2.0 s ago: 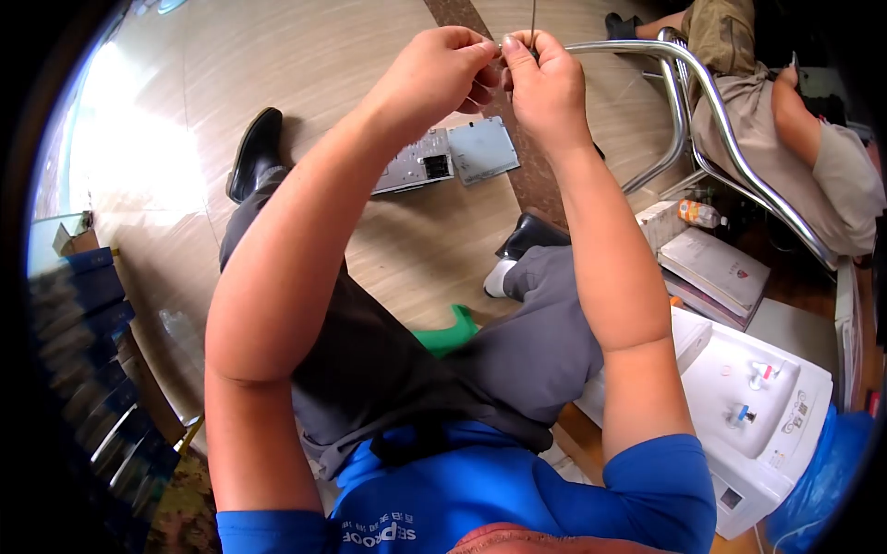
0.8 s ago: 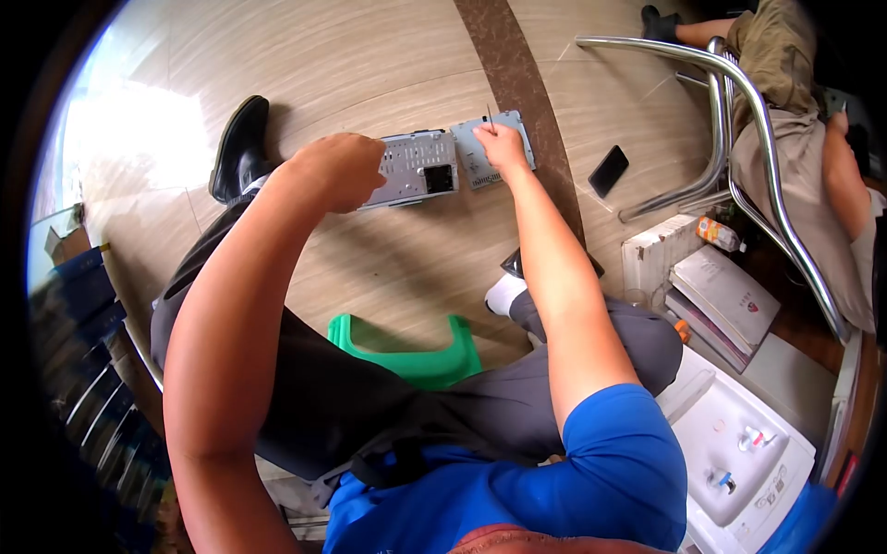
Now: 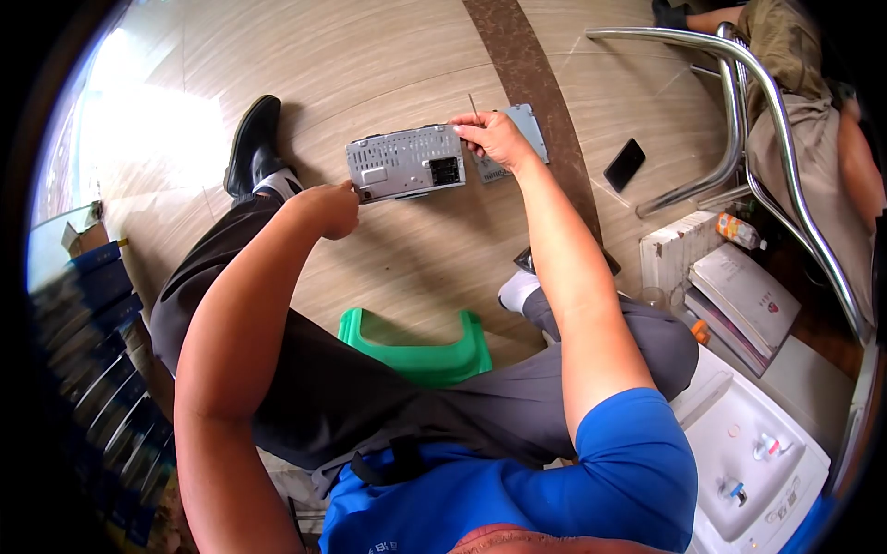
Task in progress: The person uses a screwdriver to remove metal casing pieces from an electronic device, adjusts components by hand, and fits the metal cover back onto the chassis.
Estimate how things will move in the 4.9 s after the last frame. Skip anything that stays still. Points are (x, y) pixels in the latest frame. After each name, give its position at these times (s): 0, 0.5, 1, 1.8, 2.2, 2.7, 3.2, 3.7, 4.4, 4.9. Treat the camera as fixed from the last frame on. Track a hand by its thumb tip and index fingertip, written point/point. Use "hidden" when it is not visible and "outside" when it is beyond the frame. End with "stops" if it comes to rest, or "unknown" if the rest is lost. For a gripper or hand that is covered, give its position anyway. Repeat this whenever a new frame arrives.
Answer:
thin metal screwdriver: (474, 107) (477, 105) (477, 104) (472, 105) (467, 107) (474, 107) (517, 116) hidden hidden (525, 42)
left hand: (346, 218)/(348, 208) (340, 213)/(347, 201) (347, 219)/(341, 205) (349, 213)/(341, 202) (347, 211)/(341, 202) (338, 212)/(346, 198) (345, 213)/(349, 204) (407, 260)/(397, 256) (405, 253)/(389, 243) (475, 80)/(453, 77)
right hand: (455, 129)/(449, 124) (455, 130)/(449, 128) (455, 126)/(452, 126) (453, 130)/(448, 126) (453, 133)/(445, 128) (452, 130)/(441, 125) (500, 130)/(495, 124) (509, 171)/(514, 170) (506, 161)/(509, 163) (472, 77)/(471, 90)

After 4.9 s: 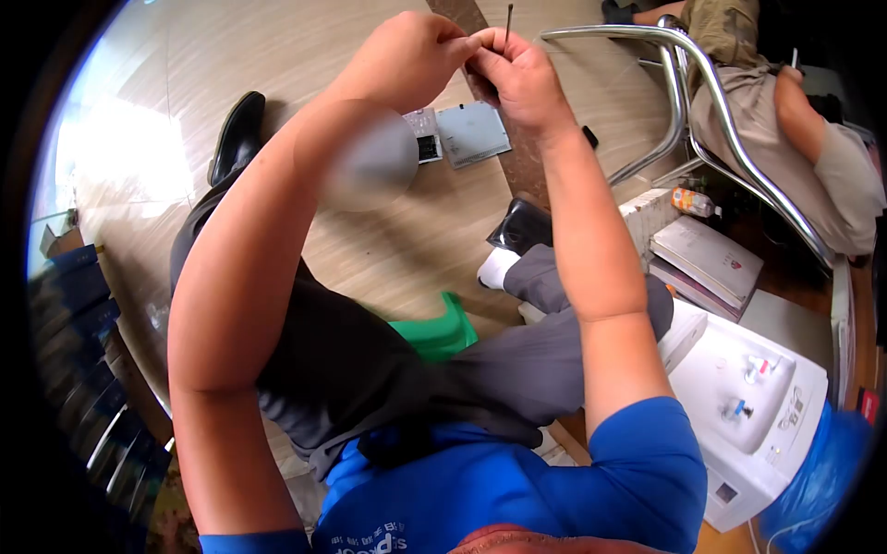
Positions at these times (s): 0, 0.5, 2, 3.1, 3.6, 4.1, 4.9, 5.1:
thin metal screwdriver: (509, 25) (579, 30) (561, 48) hidden hidden hidden hidden hidden
left hand: (475, 49)/(454, 51) (542, 48)/(507, 66) (529, 23)/(525, 47) outside/(404, 5) (407, 23)/(385, 33) (366, 47)/(381, 41) (377, 56)/(389, 48) (379, 58)/(389, 50)
right hand: (471, 48)/(469, 58) (527, 48)/(519, 52) (550, 44)/(553, 40) (455, 85)/(458, 85) (409, 137)/(413, 134) (408, 143)/(413, 139) (406, 137)/(416, 128) (410, 134)/(417, 125)

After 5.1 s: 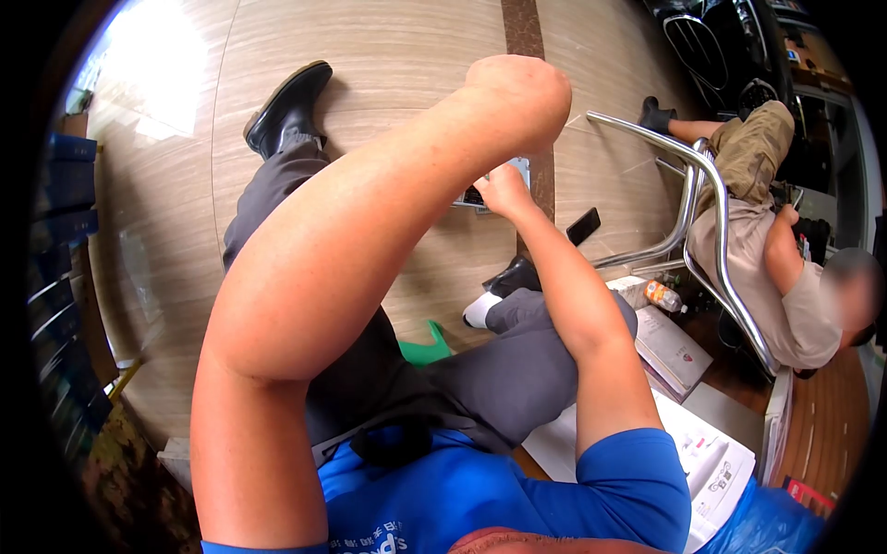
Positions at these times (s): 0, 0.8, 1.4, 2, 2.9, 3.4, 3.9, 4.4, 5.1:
left hand: (521, 123)/(527, 117) (557, 137)/(533, 118) (561, 144)/(535, 130) (553, 144)/(533, 130) (541, 139)/(532, 135) (545, 145)/(535, 136) (538, 143)/(531, 137) stops
right hand: (471, 176)/(479, 170) (504, 199)/(501, 192) (497, 193)/(493, 191) (491, 183)/(491, 182) (494, 189)/(492, 183) (496, 186)/(488, 170) (489, 184)/(482, 164) (487, 185)/(480, 161) (493, 184)/(479, 169)

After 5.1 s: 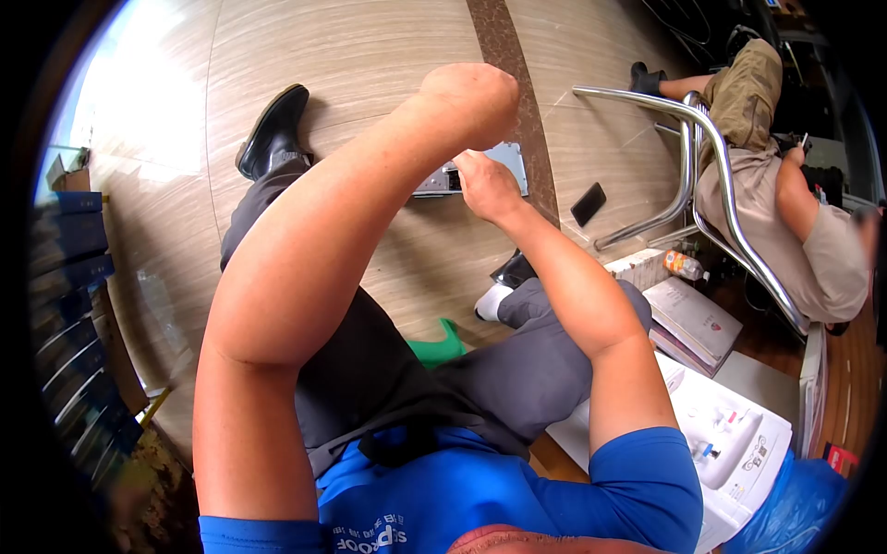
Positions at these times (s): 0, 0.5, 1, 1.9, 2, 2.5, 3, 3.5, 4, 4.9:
left hand: (490, 117)/(484, 117) (490, 120)/(484, 116) (487, 117)/(486, 115) (485, 118)/(486, 118) (485, 118)/(487, 116) (486, 120)/(485, 120) (508, 135)/(485, 120) stops

